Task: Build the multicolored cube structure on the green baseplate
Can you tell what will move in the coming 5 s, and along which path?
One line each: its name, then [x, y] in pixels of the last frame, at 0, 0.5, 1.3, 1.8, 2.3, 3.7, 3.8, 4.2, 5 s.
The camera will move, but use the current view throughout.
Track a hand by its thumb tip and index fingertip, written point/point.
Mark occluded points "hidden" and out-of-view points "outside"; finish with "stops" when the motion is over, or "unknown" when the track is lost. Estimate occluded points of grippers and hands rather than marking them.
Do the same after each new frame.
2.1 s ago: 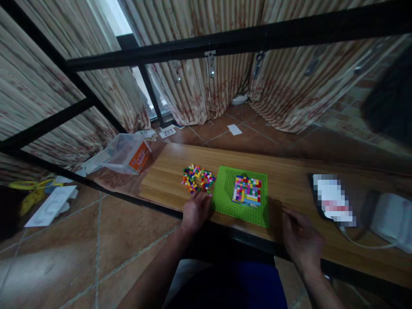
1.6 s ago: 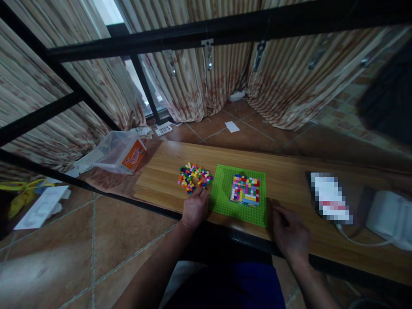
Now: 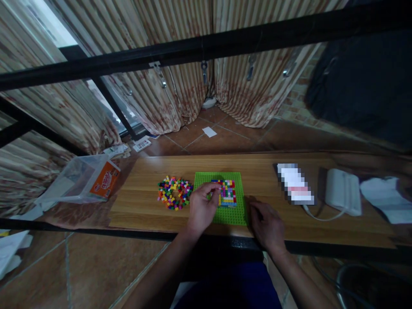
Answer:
small pink brick: [218, 187] [230, 185] hidden hidden hidden hidden hidden hidden hidden
left hand: [218, 190]/[223, 188] [231, 186]/[233, 185] [230, 186]/[232, 186] [228, 186]/[231, 187] [230, 187]/[232, 189] [231, 190]/[234, 191] [231, 190]/[234, 190] [228, 191]/[232, 187] [180, 211]/[182, 214]

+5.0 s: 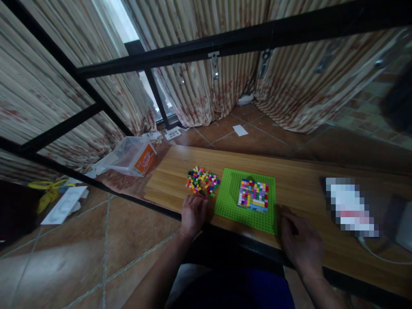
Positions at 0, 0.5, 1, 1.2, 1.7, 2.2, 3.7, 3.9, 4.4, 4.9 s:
left hand: [206, 200]/[207, 203] [209, 195]/[211, 190] [210, 194]/[214, 192] [211, 191]/[214, 192] [247, 189]/[250, 191] [262, 190]/[266, 185] [259, 194]/[274, 183] [260, 195]/[276, 184] [245, 199]/[248, 184] [208, 195]/[210, 187]

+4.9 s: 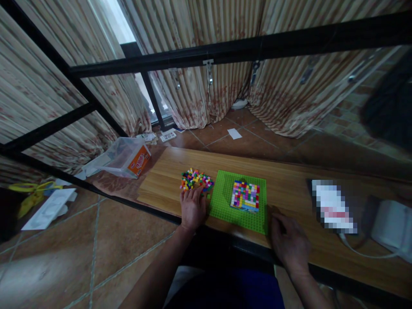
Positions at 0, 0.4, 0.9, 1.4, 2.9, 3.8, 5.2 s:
small yellow brick: hidden hidden hidden [243, 189] [252, 186] hidden hidden
left hand: [202, 196]/[204, 189] [209, 198]/[208, 196] [207, 195]/[209, 195] [242, 191]/[245, 190] [253, 185]/[254, 186] [247, 179]/[251, 181] [206, 190]/[211, 186]

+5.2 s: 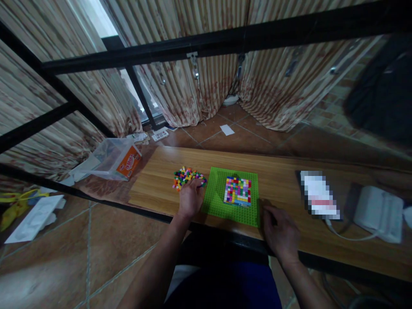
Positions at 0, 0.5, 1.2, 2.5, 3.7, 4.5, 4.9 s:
small blue-purple brick: [203, 182] [222, 185] [237, 184] [236, 180] [238, 179] hidden hidden
left hand: [199, 188]/[205, 184] [219, 187]/[225, 178] [234, 185]/[241, 180] [234, 180]/[238, 177] [238, 180]/[241, 178] [237, 174]/[239, 179] [240, 182]/[241, 179]

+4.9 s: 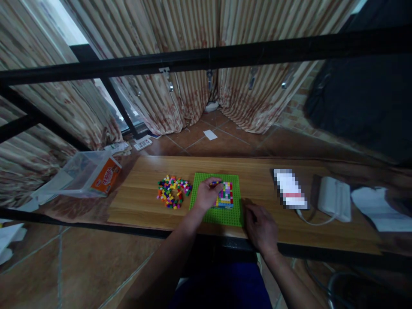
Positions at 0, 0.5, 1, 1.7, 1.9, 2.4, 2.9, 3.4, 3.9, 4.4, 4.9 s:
left hand: [222, 185]/[223, 182] [218, 183]/[219, 178] [212, 186]/[214, 180] [216, 185]/[217, 178] [218, 185]/[219, 179] [211, 181]/[216, 178] [206, 179]/[213, 176] [183, 190]/[183, 190] [185, 193]/[187, 191] [191, 182]/[194, 182] [192, 187]/[192, 183]
right hand: [249, 211]/[244, 208] [249, 210]/[244, 207] [247, 210]/[245, 207] [247, 211]/[248, 207] [248, 209]/[247, 208] [247, 200]/[246, 199] [224, 177]/[223, 177] [232, 181]/[231, 183] [233, 181]/[234, 180] [205, 189]/[203, 186] [194, 187]/[193, 188]

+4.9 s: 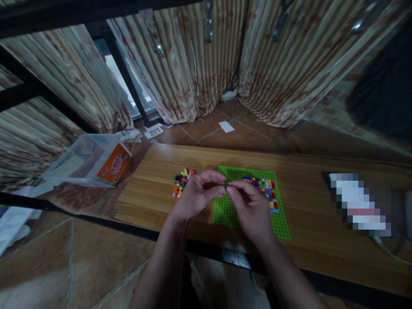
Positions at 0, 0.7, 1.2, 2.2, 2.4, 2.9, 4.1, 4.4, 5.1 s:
small dark green brick: [225, 186] hidden hidden hidden hidden [210, 185] hidden hidden hidden
left hand: [230, 190]/[226, 183] [198, 187]/[205, 185] [201, 189]/[204, 184] [203, 185]/[208, 187] [208, 185]/[213, 186] [207, 181]/[208, 180] [200, 186]/[203, 185] [197, 183]/[205, 183] [205, 184]/[210, 180]
right hand: [228, 189]/[226, 189] [212, 198]/[206, 202] [217, 193]/[212, 192] [214, 191]/[210, 192] [211, 191]/[208, 191] [211, 187]/[210, 186] [210, 187]/[211, 183] [209, 186]/[211, 186] [207, 182]/[208, 183]

